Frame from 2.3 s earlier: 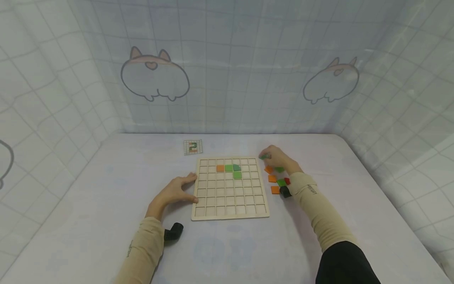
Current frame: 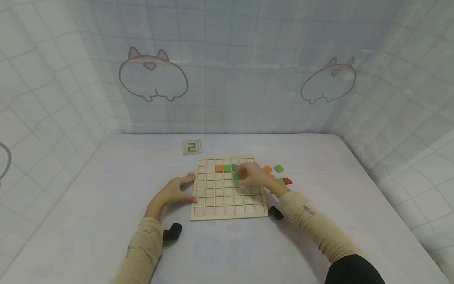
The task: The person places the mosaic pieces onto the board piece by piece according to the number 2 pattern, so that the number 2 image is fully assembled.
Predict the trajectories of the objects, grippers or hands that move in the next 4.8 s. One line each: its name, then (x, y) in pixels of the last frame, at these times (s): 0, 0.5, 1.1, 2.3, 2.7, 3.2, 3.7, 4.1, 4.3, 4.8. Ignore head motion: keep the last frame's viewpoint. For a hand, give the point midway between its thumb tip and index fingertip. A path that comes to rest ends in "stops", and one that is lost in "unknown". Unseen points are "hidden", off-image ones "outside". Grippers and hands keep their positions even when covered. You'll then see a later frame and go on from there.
light green square tile: (279, 169) (279, 169) (279, 169) (279, 169) (279, 169) (279, 169) (276, 168) (262, 165) (251, 167) (230, 176)
right hand: (230, 180) (226, 184) (227, 185) (249, 171) (271, 169) (273, 165) (269, 170) (256, 167) (245, 169) (223, 178)

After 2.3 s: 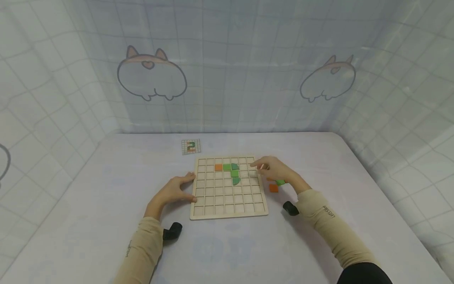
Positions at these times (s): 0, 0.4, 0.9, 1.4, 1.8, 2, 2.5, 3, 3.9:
light green square tile: (278, 167) (278, 167) (278, 167) (275, 167) (262, 164) (251, 166) (230, 175) (228, 181) (228, 182)
right hand: (249, 170) (271, 168) (272, 164) (269, 169) (255, 166) (244, 168) (223, 177) (220, 184) (221, 184)

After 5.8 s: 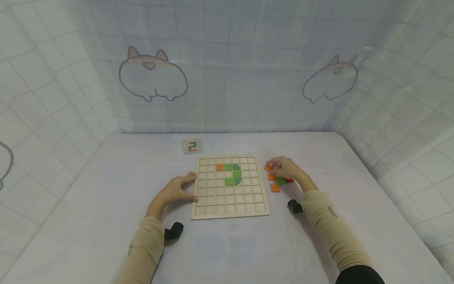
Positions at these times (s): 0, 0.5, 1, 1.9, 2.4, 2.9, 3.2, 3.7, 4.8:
light green square tile: (281, 181) (281, 181) (281, 181) (281, 181) (281, 181) (281, 181) (281, 181) (278, 184) (271, 186)
orange square tile: (275, 188) (275, 188) (275, 188) (275, 188) (275, 188) (275, 188) (275, 188) (273, 190) (271, 197)
right hand: (264, 169) (273, 173) (265, 170) (265, 171) (265, 172) (275, 172) (283, 181) (277, 181) (275, 183)

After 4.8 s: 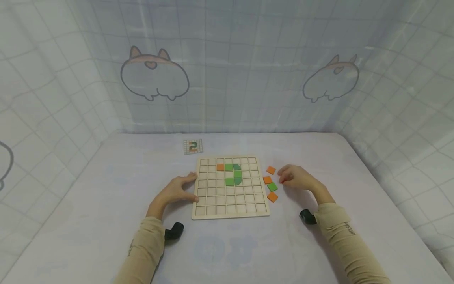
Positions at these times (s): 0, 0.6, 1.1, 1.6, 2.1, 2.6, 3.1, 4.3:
red quarter-circle tile: (281, 180) (283, 178) (282, 179) (282, 179) (272, 175) (232, 174) (218, 184) (220, 183)
right hand: (276, 183) (276, 181) (277, 183) (279, 182) (268, 178) (227, 178) (212, 186) (215, 186)

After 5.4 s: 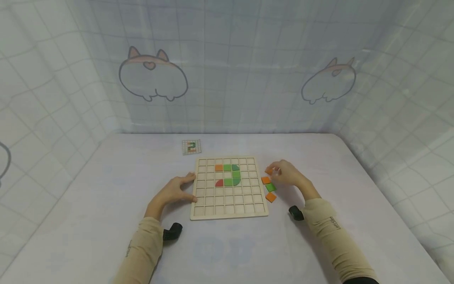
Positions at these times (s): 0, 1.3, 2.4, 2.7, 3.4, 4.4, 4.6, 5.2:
light green square tile: (270, 187) (274, 185) (227, 184) (218, 191) stops
right hand: (264, 176) (269, 188) (220, 188) (210, 193) (211, 195) (260, 176) (264, 179) (261, 183)

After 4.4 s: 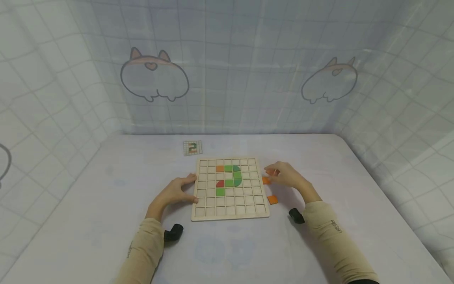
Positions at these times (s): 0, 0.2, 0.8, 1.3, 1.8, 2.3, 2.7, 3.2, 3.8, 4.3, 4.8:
orange square tile: (267, 181) (267, 181) (267, 180) (267, 177) (230, 190) (219, 198) (220, 199) (220, 197) (219, 202) stops
right hand: (261, 175) (265, 178) (262, 182) (260, 181) (223, 194) (209, 203) (208, 203) (209, 199) (211, 205) (217, 207) (245, 179)

